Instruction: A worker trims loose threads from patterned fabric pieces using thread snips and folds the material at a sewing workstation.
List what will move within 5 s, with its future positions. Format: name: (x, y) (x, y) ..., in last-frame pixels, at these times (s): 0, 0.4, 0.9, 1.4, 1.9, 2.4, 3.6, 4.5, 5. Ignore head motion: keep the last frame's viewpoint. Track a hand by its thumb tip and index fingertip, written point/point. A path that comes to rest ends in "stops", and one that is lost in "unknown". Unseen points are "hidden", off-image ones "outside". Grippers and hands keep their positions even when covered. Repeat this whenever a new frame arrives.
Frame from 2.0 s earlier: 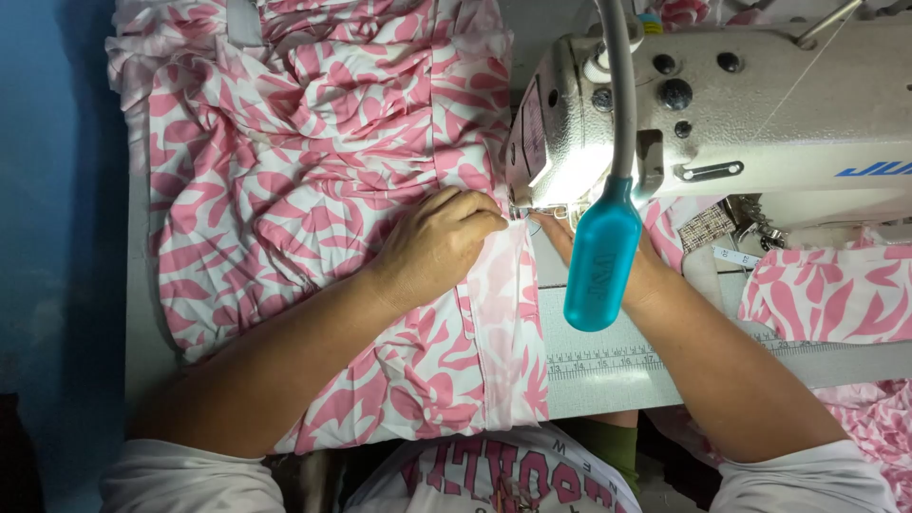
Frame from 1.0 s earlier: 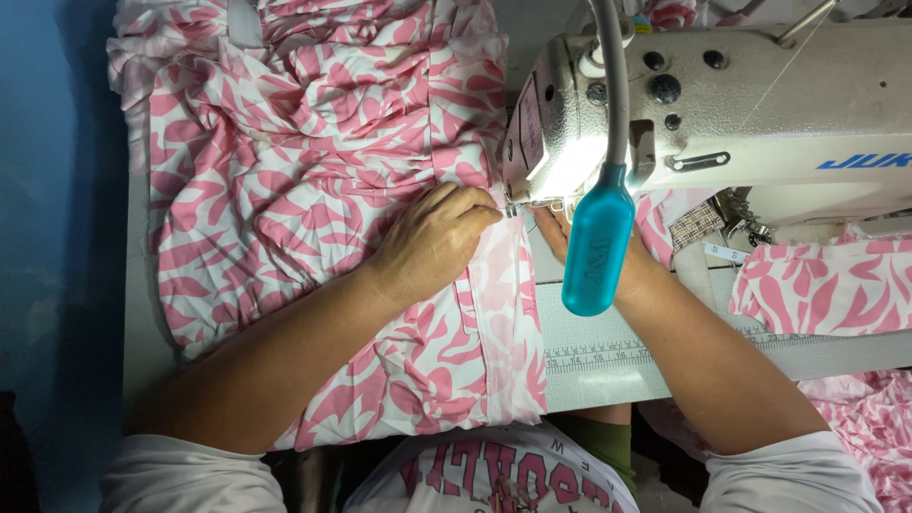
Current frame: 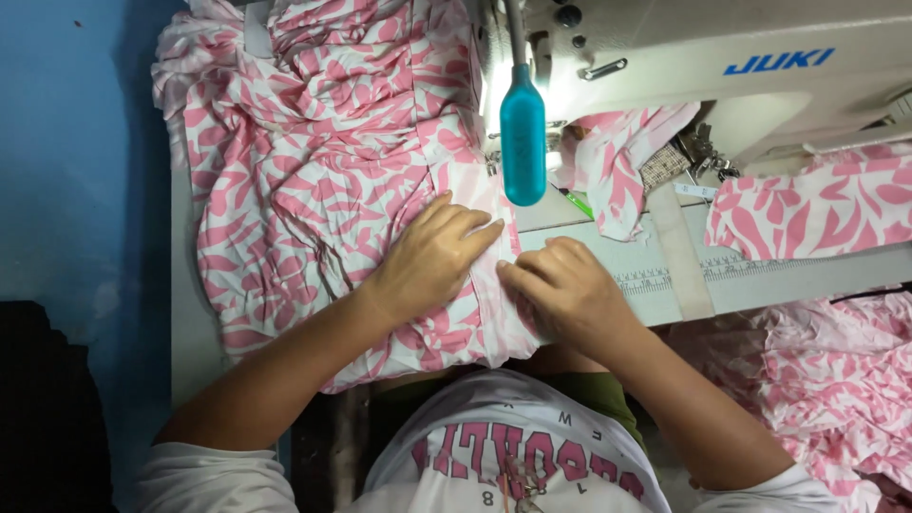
left hand: (479, 245)/(500, 229) (480, 247)/(500, 232) (486, 254)/(502, 232) (484, 254)/(501, 224) (487, 259)/(502, 221) (493, 265)/(509, 234) (491, 265)/(513, 232) (474, 240)/(495, 228) (457, 194)/(485, 186)
right hand: (510, 281)/(506, 270) (521, 272)/(510, 264) (522, 250)/(521, 249) (518, 242)/(524, 245) (528, 238)/(535, 240) (523, 259)/(524, 257) (521, 270)/(518, 265) (508, 258)/(498, 231) (505, 225)/(496, 196)

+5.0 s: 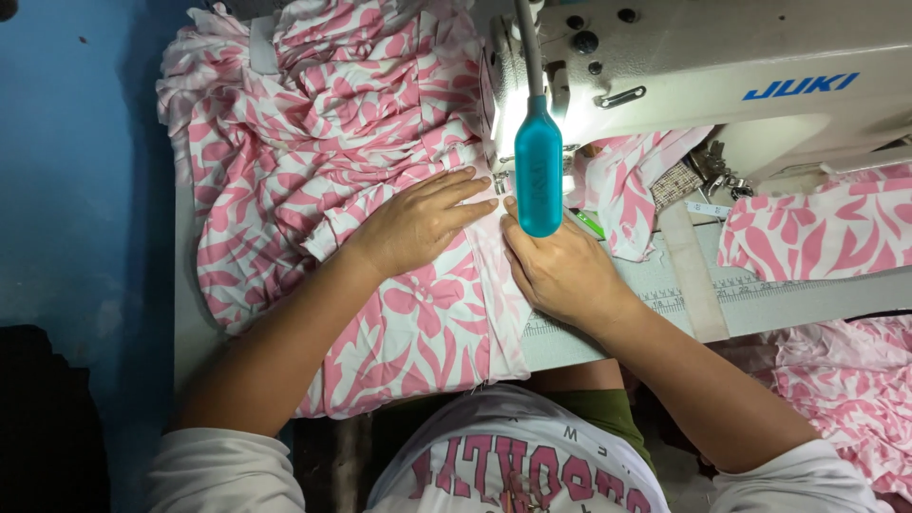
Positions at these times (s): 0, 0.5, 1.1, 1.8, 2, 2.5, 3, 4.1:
pink and white floral garment: (353, 200) (355, 200) (398, 245) (355, 224) (361, 227) (363, 222) (351, 206) (335, 189)
left hand: (464, 215)/(493, 206) (537, 351)/(534, 297) (535, 334)/(539, 330) (508, 317)/(514, 312) (524, 323)/(534, 317) (531, 317)/(542, 312) (514, 352)/(529, 323) (470, 233)/(485, 218)
right hand: (514, 248)/(504, 218) (553, 320)/(547, 305) (567, 337)/(556, 315) (558, 335)/(538, 318) (563, 344)/(544, 325) (563, 340)/(543, 321) (548, 357)/(538, 334) (504, 237)/(498, 224)

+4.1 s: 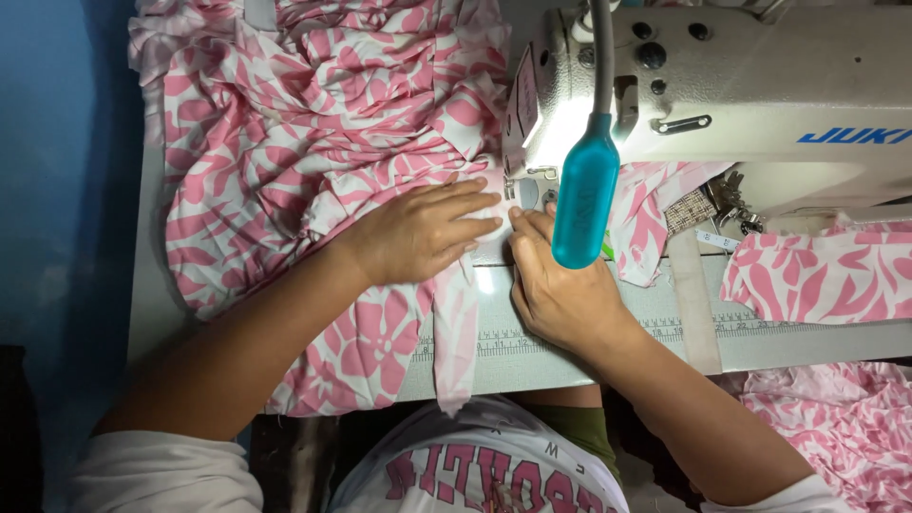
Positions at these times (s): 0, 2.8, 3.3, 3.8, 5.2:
pink and white floral garment: (335, 178) (325, 178) (335, 206) (363, 235) (368, 289)
left hand: (477, 242)/(495, 227) (472, 196)/(480, 169) (409, 153)/(397, 123) (311, 143)/(311, 131) (539, 475)/(569, 453)
right hand: (518, 254)/(513, 239) (845, 206)/(906, 182) (443, 492)/(405, 412) (584, 354)/(601, 335) outside/(566, 505)

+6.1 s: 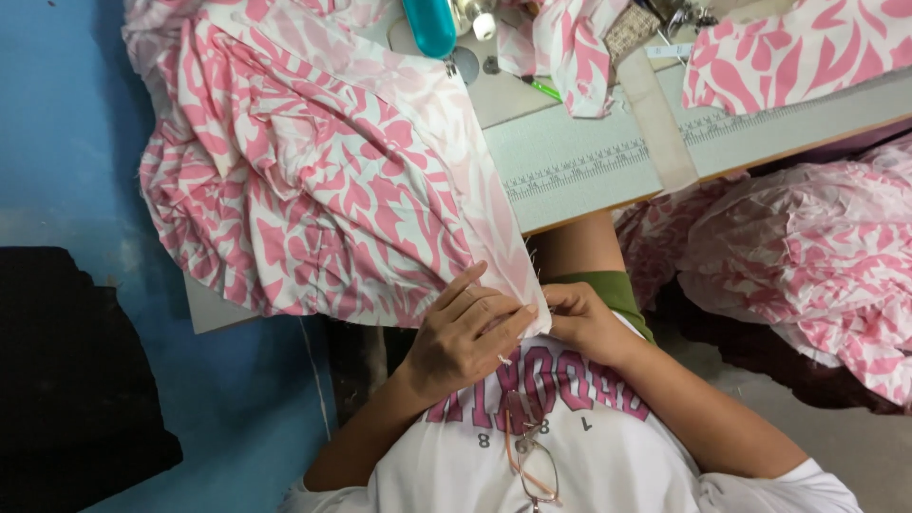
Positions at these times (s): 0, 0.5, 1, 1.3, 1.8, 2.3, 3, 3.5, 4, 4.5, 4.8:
pink and white floral garment: (328, 171) (330, 176) (320, 179) (313, 182) (306, 185) (300, 176) (296, 163) (299, 163) (301, 152) (294, 151) (289, 155)
left hand: (519, 319)/(531, 310) (524, 331)/(540, 320) (526, 336)/(534, 326) (522, 332)/(527, 327) (514, 330)/(521, 333) (477, 264)/(481, 252) (421, 157)/(436, 172) (427, 152)/(437, 171) (428, 146)/(433, 167) (476, 228)/(447, 158) (473, 225)/(442, 156)
right hand: (517, 325)/(510, 318) (528, 338)/(517, 339) (535, 346)/(518, 343) (535, 370)/(497, 335) (527, 328)/(519, 315) (524, 340)/(521, 330) (527, 331)/(522, 327) (531, 334)/(521, 332) (530, 339)/(524, 334) (550, 331)/(524, 331) (550, 336)/(519, 330)

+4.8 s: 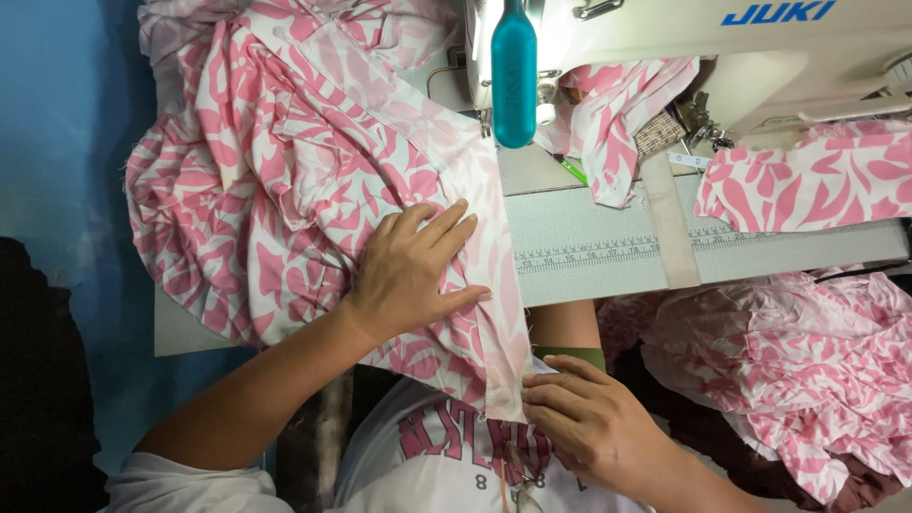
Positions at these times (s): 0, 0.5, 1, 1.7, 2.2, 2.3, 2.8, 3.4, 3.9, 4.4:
pink and white floral garment: (316, 192) (317, 174) (312, 163) (298, 129) (293, 107) (295, 105) (283, 103) (274, 122) (285, 138) (300, 256)
green thread snips: (574, 170) (574, 170) (574, 170) (574, 170) (575, 166) (575, 166) (575, 162) (578, 225) (473, 183) (568, 204)
left hand: (490, 294)/(471, 222) (477, 239)/(465, 166) (464, 172)/(463, 117) (479, 237)/(486, 181) (466, 178)/(472, 128) (466, 170)/(469, 117) (460, 125)/(447, 81) (372, 173)/(375, 168) (420, 238)/(426, 233) (430, 412)/(463, 391)
right hand: (552, 423)/(523, 413) (519, 354)/(510, 351) (502, 274)/(501, 282) (480, 224)/(488, 179) (489, 210)/(504, 162) (527, 193)/(536, 162) (577, 173)/(585, 163) (558, 230)/(572, 201) (472, 194)/(477, 179) (558, 203)/(572, 180)

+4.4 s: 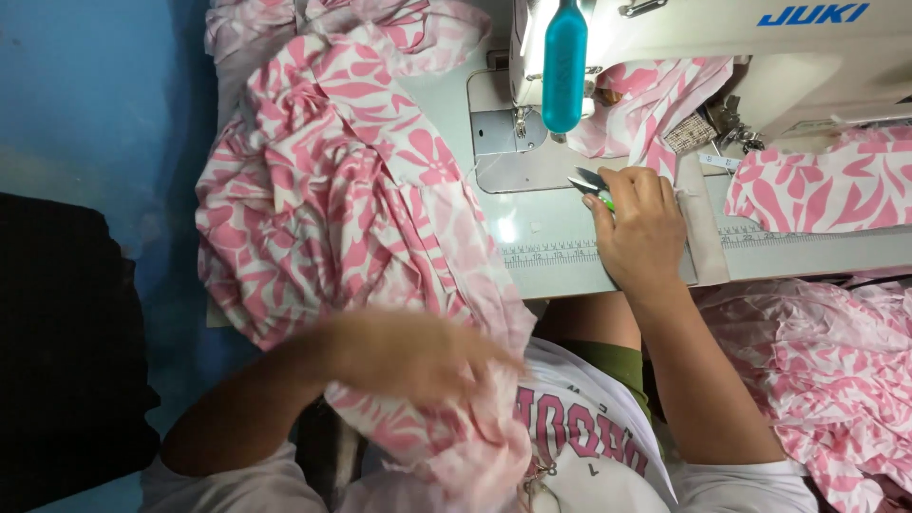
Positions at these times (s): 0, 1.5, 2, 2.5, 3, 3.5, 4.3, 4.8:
pink and white floral garment: (356, 228) (351, 202) (352, 185) (372, 186) (385, 175) (378, 166) (381, 173) (386, 169)
left hand: (471, 376)/(498, 363) (455, 179)/(436, 197) (429, 159)/(432, 160) (306, 128)/(322, 107) (411, 149)/(417, 149) (410, 151)/(428, 146) (389, 168)/(405, 165) (391, 168)/(405, 172)
right hand: (590, 195)/(605, 174) (587, 200)/(605, 182) (502, 241)/(500, 215) (572, 219)/(561, 225) (560, 207)/(563, 191) (440, 178)/(441, 152) (466, 202)/(479, 198) (481, 214)/(484, 208)

